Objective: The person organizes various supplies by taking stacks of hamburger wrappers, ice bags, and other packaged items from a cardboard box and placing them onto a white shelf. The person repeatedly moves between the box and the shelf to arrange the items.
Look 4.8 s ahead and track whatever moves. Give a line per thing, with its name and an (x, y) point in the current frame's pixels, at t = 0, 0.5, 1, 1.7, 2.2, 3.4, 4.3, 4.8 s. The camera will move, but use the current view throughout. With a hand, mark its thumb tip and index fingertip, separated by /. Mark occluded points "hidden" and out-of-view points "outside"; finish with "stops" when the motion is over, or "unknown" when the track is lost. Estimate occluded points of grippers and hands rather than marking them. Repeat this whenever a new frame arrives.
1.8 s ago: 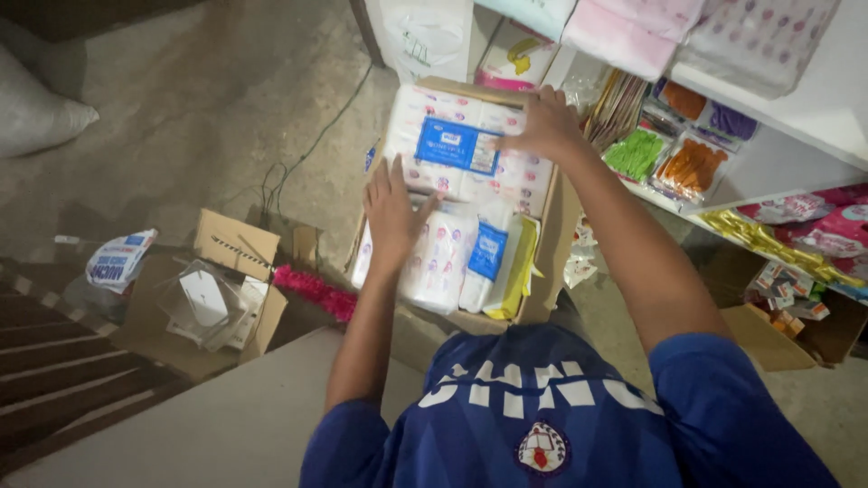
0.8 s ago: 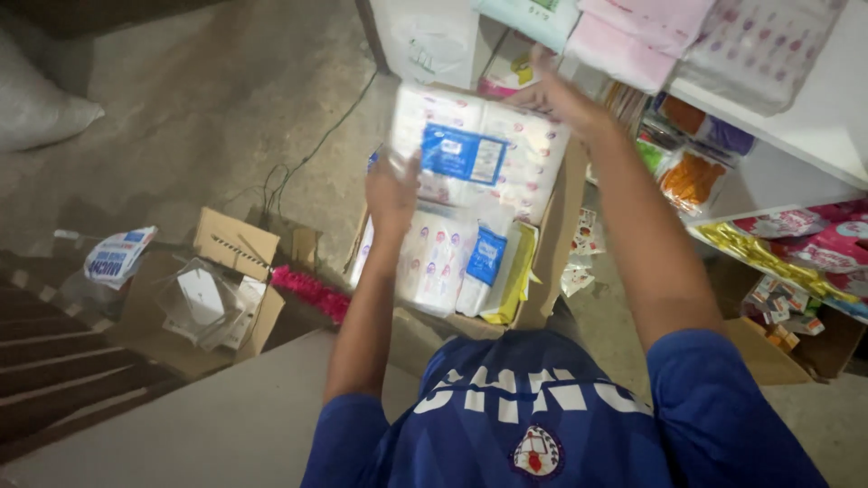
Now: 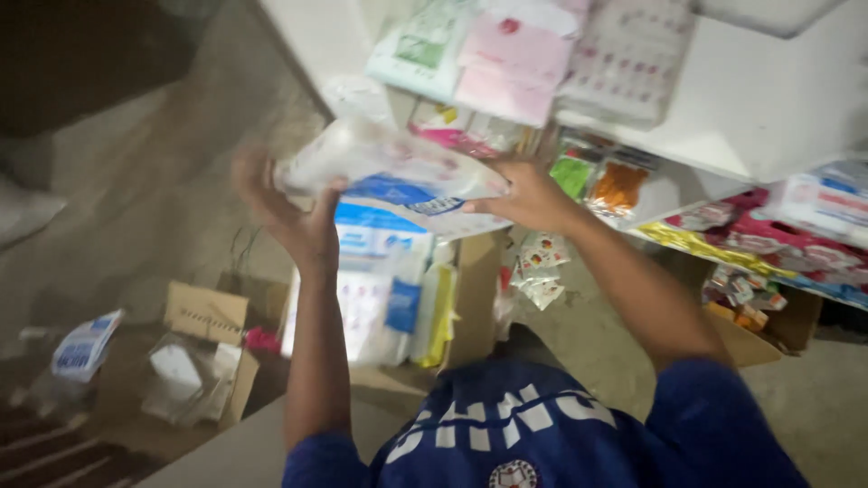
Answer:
large dotted white pack with blue label: (393, 180) (666, 70) (710, 23) outside outside stops
small white pack with pink and purple dots: (355, 312) (355, 312) (355, 312) (355, 312) (355, 312) (306, 297) (583, 40) outside
left hand: (349, 180)/(285, 154) (564, 114)/(545, 82) (590, 177)/(567, 90) (589, 99)/(582, 39) (493, 192)/(482, 152) (335, 309)/(319, 294) (530, 45)/(519, 13) (567, 20)/outside
right hand: (470, 212)/(472, 178) (617, 133)/(615, 120) (635, 118)/(663, 104) (609, 102)/(641, 30) (578, 130)/(612, 80) (349, 285)/(333, 251) (632, 55)/(648, 16) (621, 5)/outside

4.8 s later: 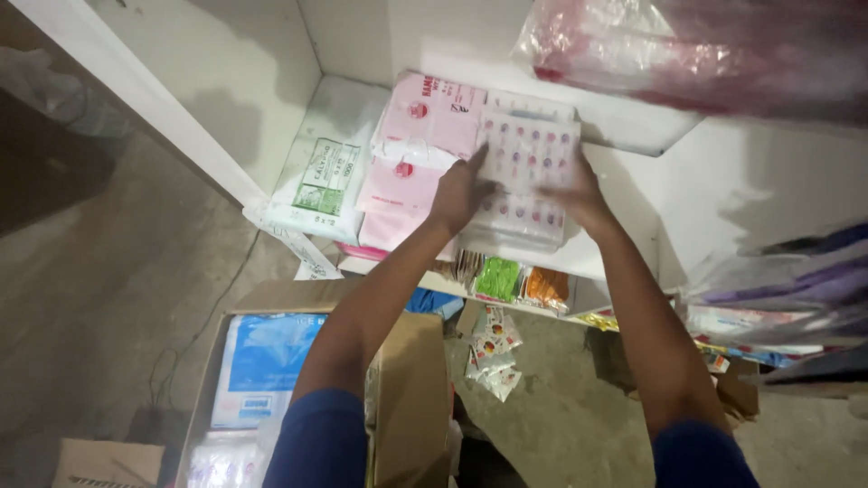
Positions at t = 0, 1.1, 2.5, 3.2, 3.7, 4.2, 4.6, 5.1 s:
small white pack with pink and purple dots: outside outside outside (227, 470) outside (403, 391) (512, 230) (508, 219)
left hand: (496, 189)/(481, 142) (339, 372)/(338, 332) outside outside outside (366, 360)/(369, 335) (467, 221)/(467, 211) (480, 256)/(473, 203)
right hand: (543, 177)/(562, 139) (501, 263)/(517, 230) (299, 444)/(308, 407) (280, 430)/(279, 399) (255, 484)/(238, 432) (445, 337)/(439, 292) (549, 247)/(570, 215) (512, 260)/(551, 209)

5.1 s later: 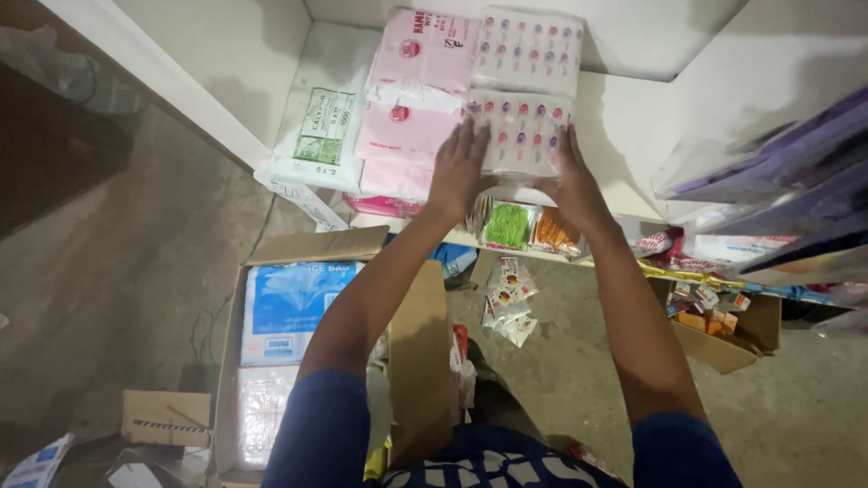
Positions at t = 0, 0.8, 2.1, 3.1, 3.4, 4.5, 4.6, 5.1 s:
small white pack with pink and purple dots: (521, 133) (557, 135) stops
opened clear pack with blue label: (348, 434) (348, 434) (345, 436) (329, 448) (361, 439) (340, 423) stops
blue and white ice bag pack: (296, 309) (296, 309) (296, 309) (296, 309) (296, 309) (318, 315) (323, 317) (314, 325)
left hand: (494, 182)/(482, 123) (390, 300)/(392, 251) (356, 453)/(329, 415) (334, 485)/(294, 442) (371, 464)/(340, 422) (313, 356)/(282, 340) (323, 355)/(286, 338) (311, 348)/(281, 335)
right hand: (528, 182)/(568, 121) (429, 281)/(446, 233) (373, 366)/(366, 351) (369, 412)/(357, 371) (391, 402)/(367, 375) (384, 279)/(411, 239) (381, 278)/(416, 238) (356, 288)/(395, 250)

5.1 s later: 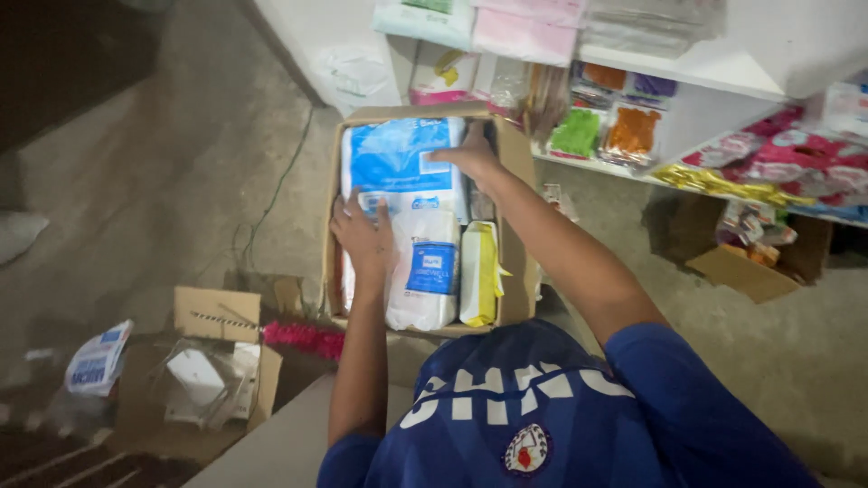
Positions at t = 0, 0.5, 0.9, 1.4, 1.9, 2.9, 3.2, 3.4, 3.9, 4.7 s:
opened clear pack with blue label: (430, 268) (430, 268) (430, 268) (430, 268) (430, 268) (430, 268) (430, 268) (430, 268) (430, 268) (420, 301)
blue and white ice bag pack: (401, 165) (385, 161) (355, 230) (567, 144) (828, 82) outside outside outside (770, 5) hidden
left hand: (385, 203)/(354, 188) (389, 203)/(346, 183) (368, 208)/(345, 181) (434, 144)/(459, 118) (742, 41)/(749, 49) (738, 75)/(747, 47) (741, 72)/(753, 39) (743, 66)/(742, 40) (741, 89)/(742, 70) (428, 319)/(425, 288)
right hand: (429, 152)/(467, 122) (394, 178)/(419, 133) (393, 265)/(372, 262) (614, 208)/(650, 155) (812, 119)/(822, 120) (753, 84)/(785, 44) (757, 77)/(788, 35) (760, 71)/(782, 29) (749, 76)/(772, 35) (458, 260)/(412, 256)

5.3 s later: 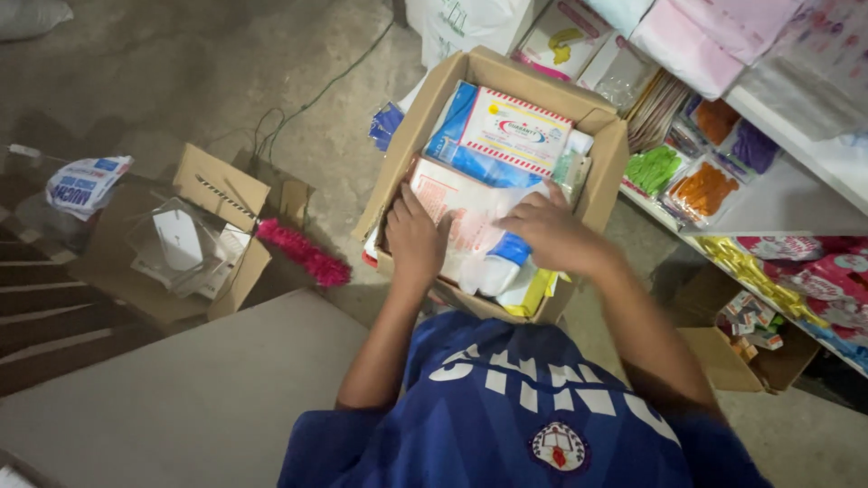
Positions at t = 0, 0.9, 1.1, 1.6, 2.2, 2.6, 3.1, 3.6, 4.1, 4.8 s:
white bag pack with orange print: (454, 210) (451, 200) (449, 197) (472, 212) (464, 209) (480, 166) (612, 117) (491, 223) (472, 235) (448, 229)
pink and orange ice bag packs: hidden hidden hidden (433, 208) (435, 191) (458, 101) (596, 34) (519, 156) (503, 162) (503, 153)
left hand: (455, 215)/(403, 184) (453, 204)/(418, 193) (440, 203)/(419, 186) (482, 260)/(474, 224) (436, 228)/(430, 210) (462, 195)/(383, 132) (574, 128)/(473, 21) (454, 143)/(458, 116) (439, 193)/(418, 151) (430, 218)/(388, 163)
right hand: (530, 237)/(500, 221) (466, 218)/(473, 188) (466, 219)/(468, 184) (488, 206)/(465, 186) (483, 214)/(463, 186) (513, 162)/(512, 121) (656, 127)/(695, 44) (516, 206)/(519, 189) (494, 250)/(485, 182) (483, 287)/(471, 227)

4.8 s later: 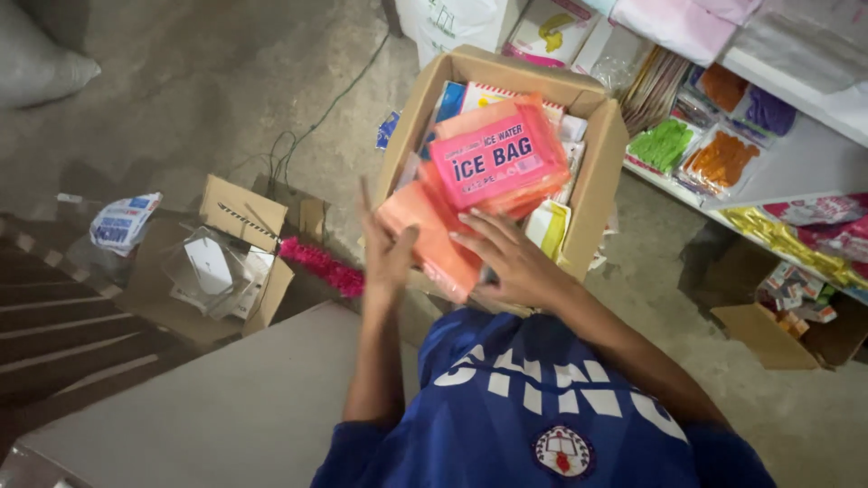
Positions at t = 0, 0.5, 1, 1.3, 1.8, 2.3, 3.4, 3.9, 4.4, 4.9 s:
white bag pack with orange print: (431, 240) (508, 214) (548, 202) (651, 219) (662, 213) outside outside outside outside hidden
left hand: (415, 230)/(367, 183) (462, 207)/(455, 171) (537, 213)/(536, 172) (599, 248)/(606, 204) (622, 195)/(653, 210) (656, 15)/(644, 5) outside outside outside (541, 178)/(528, 151)
right hand: (476, 292)/(455, 234) (550, 204)/(536, 185) (624, 266)/(609, 243) (676, 268)/(642, 234) (720, 240)/(715, 205) (765, 29)/outside outside outside outside (698, 148)/(723, 118)

